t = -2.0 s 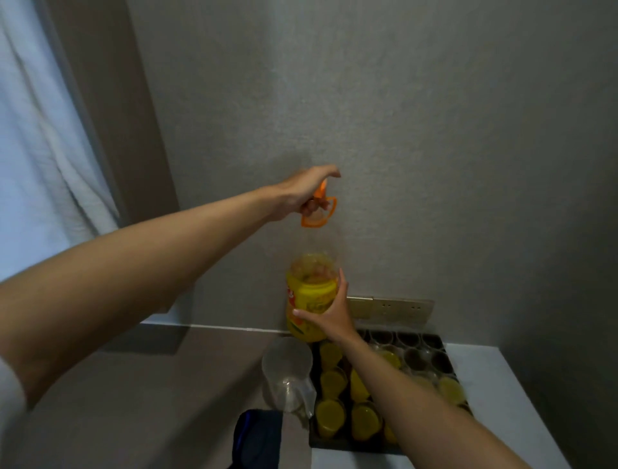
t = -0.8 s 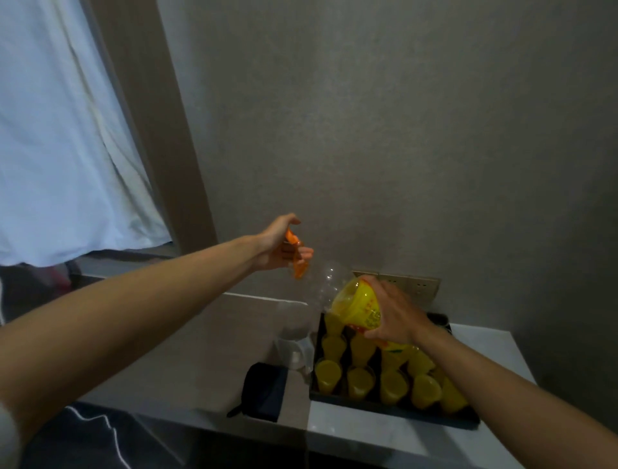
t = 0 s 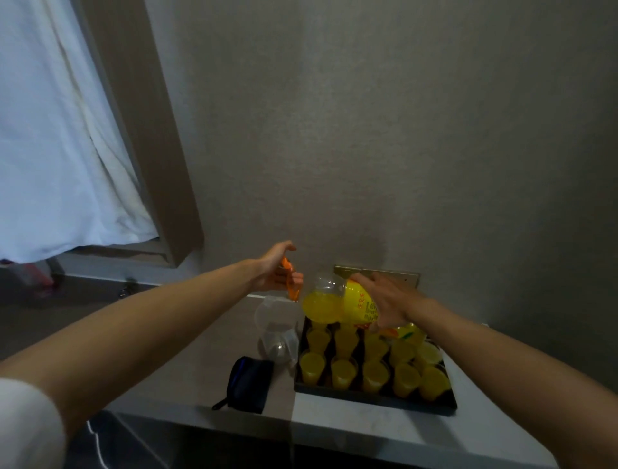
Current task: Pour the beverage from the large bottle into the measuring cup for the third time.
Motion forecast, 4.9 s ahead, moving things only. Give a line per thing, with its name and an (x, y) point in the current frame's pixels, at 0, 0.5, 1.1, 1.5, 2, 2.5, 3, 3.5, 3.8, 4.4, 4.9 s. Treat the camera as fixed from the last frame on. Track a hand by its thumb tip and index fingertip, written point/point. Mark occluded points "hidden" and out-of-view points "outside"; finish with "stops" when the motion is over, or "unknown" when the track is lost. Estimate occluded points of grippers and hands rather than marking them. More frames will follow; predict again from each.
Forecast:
large juice bottle with yellow label: (360, 305) (357, 307) (353, 296) (352, 292) (352, 285) (352, 283) stops
orange bottle cap: (287, 264) (280, 272) (282, 267) (281, 260) (281, 253) (280, 252) stops
left hand: (295, 249)/(290, 268) (289, 259)/(283, 276) (291, 253)/(285, 269) (288, 246)/(285, 262) (286, 239)/(283, 255) (287, 238)/(284, 256) stops
right hand: (368, 334)/(352, 274) (362, 333)/(344, 279) (359, 320)/(342, 265) (358, 315)/(342, 263) (360, 308)/(343, 255) stops

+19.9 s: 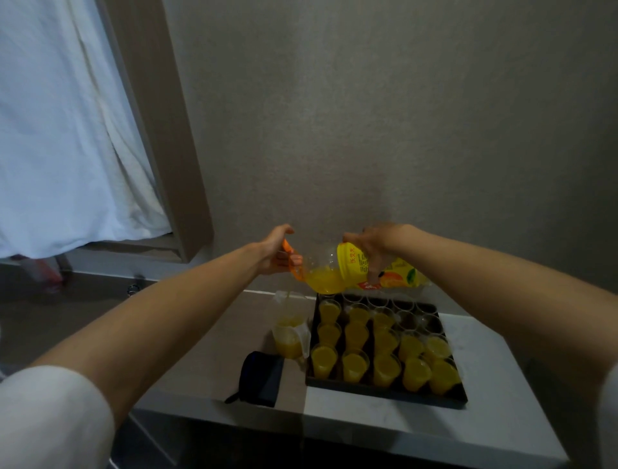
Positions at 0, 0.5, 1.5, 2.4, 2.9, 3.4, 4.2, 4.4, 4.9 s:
large juice bottle with yellow label: (358, 264) (358, 265) (355, 263) (353, 259) (353, 257) (351, 256) (346, 255) stops
orange bottle cap: (287, 246) (287, 248) (284, 249) (282, 248) (282, 248) (282, 249) (279, 253) stops
left hand: (293, 233)/(293, 252) (293, 235)/(293, 253) (289, 235)/(289, 254) (287, 234)/(287, 252) (287, 234)/(287, 252) (287, 236)/(286, 253) (284, 239)/(286, 258) stops
right hand: (370, 285)/(346, 238) (371, 286)/(346, 240) (369, 282)/(344, 239) (368, 276)/(341, 234) (365, 273)/(342, 233) (366, 271)/(340, 232) (361, 272)/(332, 234) (359, 271)/(329, 230) (357, 271)/(325, 232)

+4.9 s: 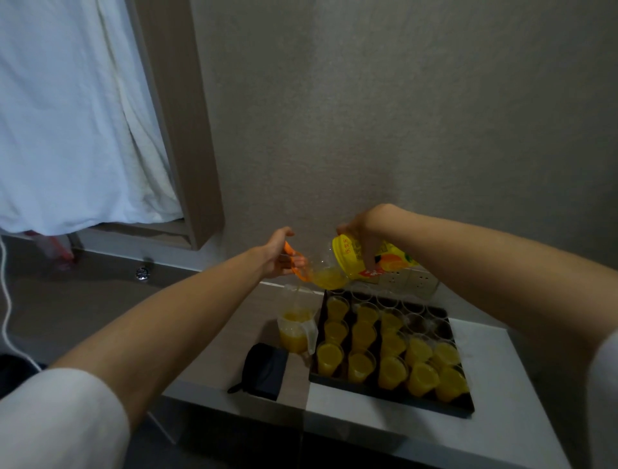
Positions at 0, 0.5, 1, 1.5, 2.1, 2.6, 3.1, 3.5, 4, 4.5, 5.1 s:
large juice bottle with yellow label: (357, 250) (354, 250) (351, 244) (344, 235) (322, 223) (337, 230) (351, 259) (348, 249) (329, 239) (302, 242) (291, 248)
orange bottle cap: (288, 249) (285, 253) (283, 259) (281, 263) (274, 270) (273, 268) (281, 226) (303, 197) (321, 186) (301, 178) (285, 194)
left hand: (293, 234)/(294, 251) (290, 239)/(289, 256) (289, 246)/(289, 263) (285, 250)/(287, 268) (278, 257)/(276, 272) (274, 255)/(278, 271) (280, 208)/(281, 224) (301, 180)/(306, 187) (322, 170)/(324, 179) (313, 175)/(312, 190) (291, 183)/(284, 196)
right hand: (371, 271)/(340, 227) (366, 269)/(334, 226) (367, 264)/(319, 230) (323, 237)/(317, 222) (292, 238)/(287, 226) (300, 239)/(298, 221) (357, 291)/(342, 229) (350, 282)/(357, 226) (325, 259)/(349, 215) (290, 221)/(313, 203) (275, 232)/(310, 220)

